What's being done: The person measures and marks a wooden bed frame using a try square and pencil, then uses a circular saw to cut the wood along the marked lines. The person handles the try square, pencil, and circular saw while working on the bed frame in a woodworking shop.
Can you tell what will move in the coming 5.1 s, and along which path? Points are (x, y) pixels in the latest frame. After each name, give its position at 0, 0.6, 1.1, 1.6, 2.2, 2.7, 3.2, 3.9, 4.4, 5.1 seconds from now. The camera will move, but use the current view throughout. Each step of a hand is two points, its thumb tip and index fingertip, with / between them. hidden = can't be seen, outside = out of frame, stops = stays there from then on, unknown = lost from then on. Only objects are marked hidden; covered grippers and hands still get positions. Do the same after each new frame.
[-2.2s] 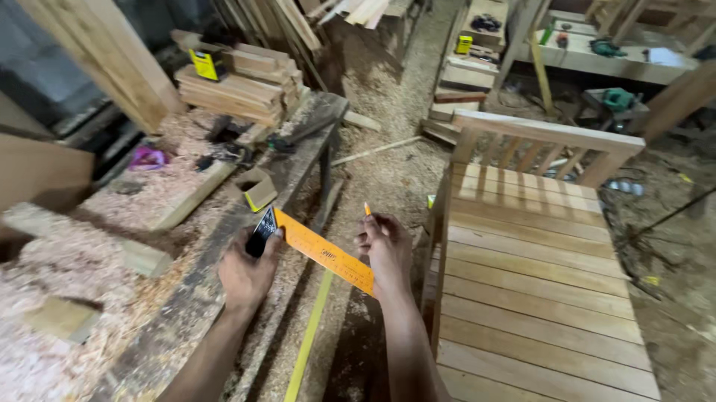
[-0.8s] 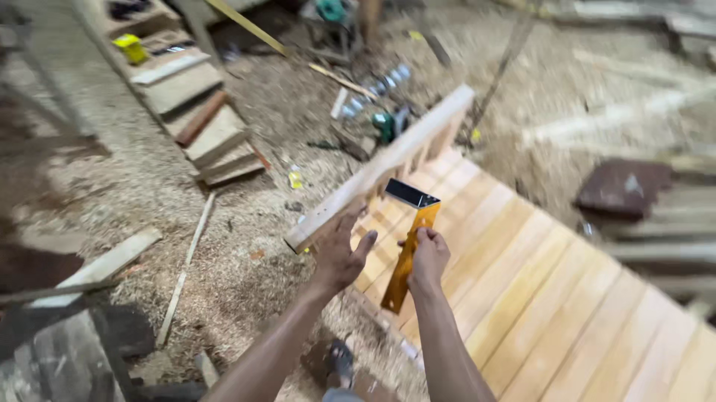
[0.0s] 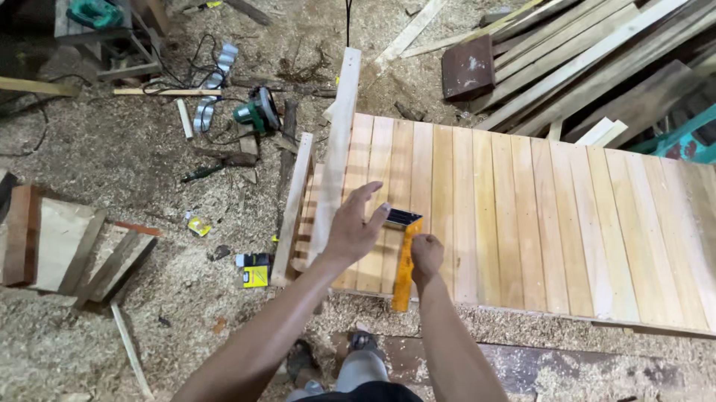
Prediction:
orange try square with black handle: (407, 252) (407, 235) stops
green circular saw: (257, 112) (257, 112) (257, 112) (257, 112) (257, 112) (257, 112) (257, 112) (276, 142) (261, 141) (216, 40)
left hand: (386, 206)/(377, 184) (364, 205)/(364, 184) (331, 174)/(331, 152) (212, 139)/(216, 125) (158, 87)/(162, 76) (169, 47)/(175, 40) (206, 74)/(203, 56) (233, 115)/(236, 96) (217, 84)/(222, 75) outside
right hand: (413, 232)/(411, 236) (372, 239)/(376, 242) (366, 167)/(366, 168) (271, 137)/(272, 133) (221, 95)/(223, 95) (237, 62)/(239, 61) (235, 84)/(243, 86) (263, 149)/(279, 149) (256, 132)/(259, 142) (191, 29)/(193, 34)

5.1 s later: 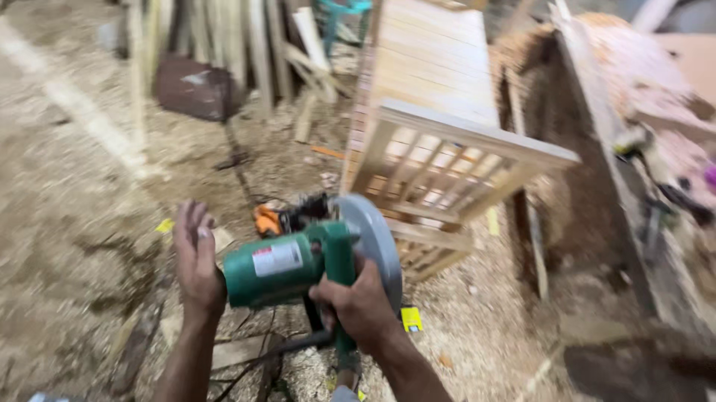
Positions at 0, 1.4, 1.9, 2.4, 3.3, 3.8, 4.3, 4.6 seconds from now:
green circular saw: (319, 262) (503, 175) (548, 213) (603, 151) (472, 102) (449, 116) (444, 110) (444, 110)
left hand: (204, 232)/(187, 204) (306, 176)/(311, 163) (366, 49)/(356, 63) (420, 24)/outside (392, 109)/(371, 116) (416, 115)/(390, 115) (439, 111)/(428, 98) (449, 112)/(440, 99)
right hand: (314, 288)/(325, 283) (496, 199)/(509, 177) (540, 235)/(550, 213) (597, 178)/(604, 154) (466, 108)/(470, 104) (443, 123)/(444, 117) (437, 134)/(437, 126) (454, 148)/(450, 139)

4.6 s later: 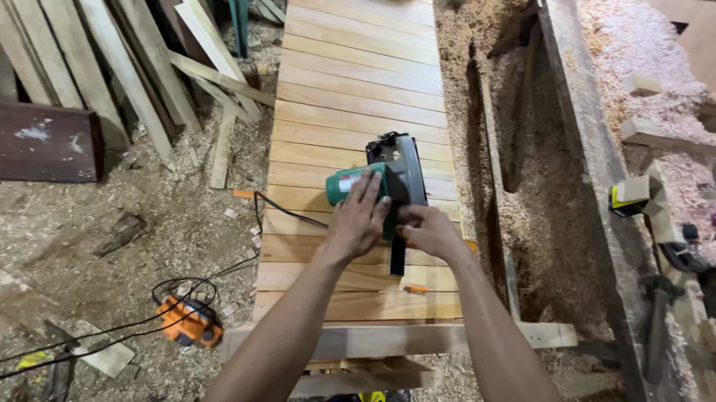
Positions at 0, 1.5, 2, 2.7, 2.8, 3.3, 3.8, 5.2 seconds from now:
orange try square with black handle: (398, 257) (398, 257) (420, 233) (462, 237) (479, 237) (573, 334) (582, 376) outside
orange pencil: (416, 290) (491, 254) (529, 278) (551, 291) (567, 291) (586, 300) (560, 324) (599, 323)
left hand: (387, 200)/(376, 173) (406, 196)/(391, 161) (382, 238)/(369, 224) (409, 221)/(400, 206) (420, 215)/(401, 198) (476, 251)/(470, 231) (495, 296)/(489, 286) (468, 280)/(459, 271)
right hand: (402, 232)/(397, 215) (483, 248)/(483, 224) (514, 269)/(512, 245) (538, 280)/(536, 256) (550, 276)/(548, 254) (561, 283)/(553, 273) (542, 317)/(542, 300) (569, 298)/(549, 289)

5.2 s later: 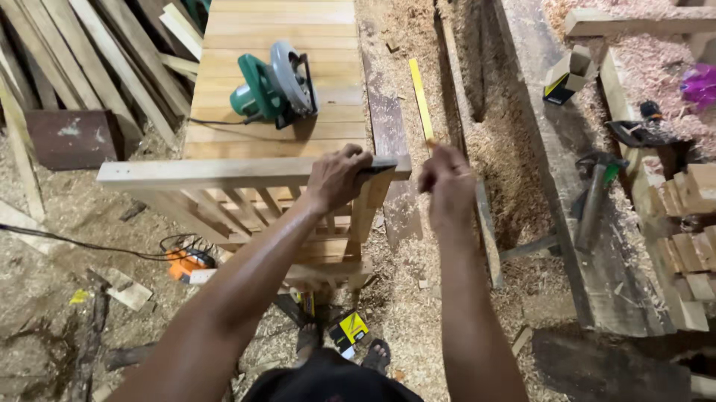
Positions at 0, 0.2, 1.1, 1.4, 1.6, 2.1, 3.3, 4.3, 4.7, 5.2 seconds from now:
orange try square with black handle: (380, 175) (378, 175) (334, 155) (331, 181) (340, 198) (331, 193) stops
orange pencil: (431, 148) (447, 147) (355, 99) (327, 142) (319, 168) (315, 201) (310, 197) hidden hidden hidden
green circular saw: (275, 89) (275, 89) (275, 89) (275, 89) (275, 89) (275, 89) (297, 87) (443, 171) (413, 230) (370, 227)
left hand: (372, 169)/(366, 164) (360, 154)/(353, 160) (302, 155)/(298, 161) (298, 175)/(295, 179) (287, 188)/(286, 191) (268, 188)/(271, 189) (227, 124)/(216, 123) (299, 149)/(302, 147) (358, 168)/(346, 149) (334, 151)/(314, 162)
right hand: (438, 152)/(424, 151) (448, 151)/(439, 151) (365, 109)/(366, 114) (344, 154)/(342, 156) (334, 179)/(334, 184) (320, 209)/(325, 206) (313, 99)/(312, 91) (446, 186)/(453, 166) (414, 239)/(422, 225) (358, 226)/(358, 217)

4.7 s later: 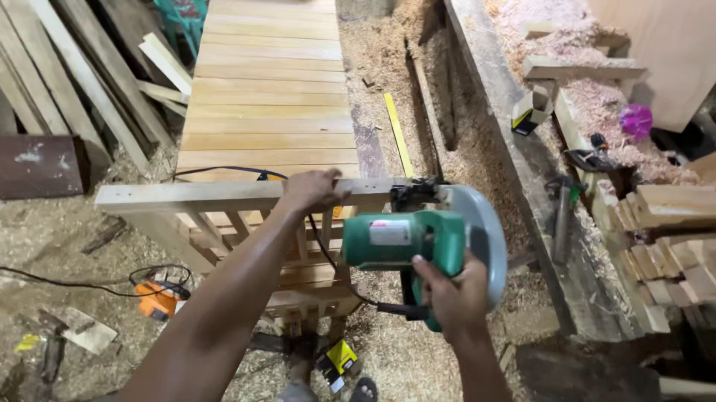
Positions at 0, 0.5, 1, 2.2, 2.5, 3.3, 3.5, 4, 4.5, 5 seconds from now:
green circular saw: (425, 246) (387, 243) (373, 234) (372, 218) (372, 223) (369, 219) (369, 220) (371, 220) (371, 220) (367, 215)
left hand: (351, 193)/(338, 175) (329, 177)/(306, 187) (324, 190)/(311, 180) (298, 175)/(285, 180) (293, 176)/(281, 179) (294, 174)/(280, 182) (295, 173)/(279, 182) (296, 172)/(280, 182) (295, 172)/(280, 180) (292, 168)/(276, 184)
right hand: (417, 257)/(423, 244) (365, 245)/(363, 237) (348, 222)/(333, 220) (329, 201)/(313, 209) (329, 202)/(309, 212) (323, 203)/(307, 216) (323, 203)/(309, 216) (324, 202)/(310, 214) (327, 204)/(309, 215) (321, 200)/(309, 213)

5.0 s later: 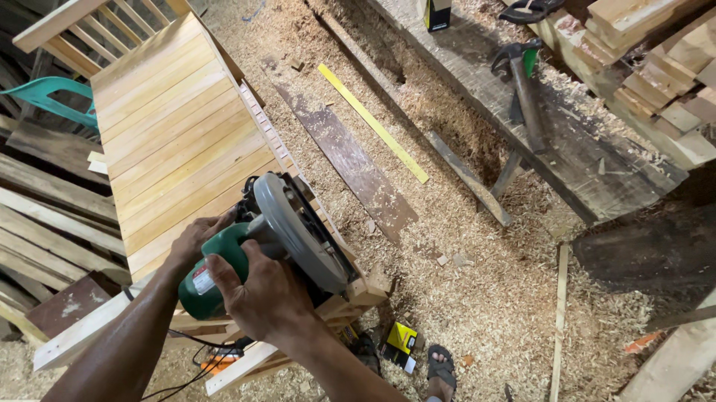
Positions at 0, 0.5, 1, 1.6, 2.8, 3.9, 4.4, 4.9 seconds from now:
green circular saw: (263, 246) (261, 243) (260, 236) (258, 234) (256, 230) (250, 220) (249, 217) (258, 217)
left hand: (231, 213)/(234, 232) (231, 210)/(236, 234) (231, 207)/(235, 235) (234, 226)/(239, 230) (231, 196)/(222, 186) (219, 194)/(220, 189) (213, 190)/(217, 188) (235, 198)/(244, 192)
right hand: (209, 259)/(228, 267) (205, 253)/(222, 260) (201, 246)/(221, 255) (195, 240)/(215, 252) (194, 233)/(219, 243) (192, 222)/(216, 231) (190, 219)/(214, 229) (208, 209)/(223, 223)

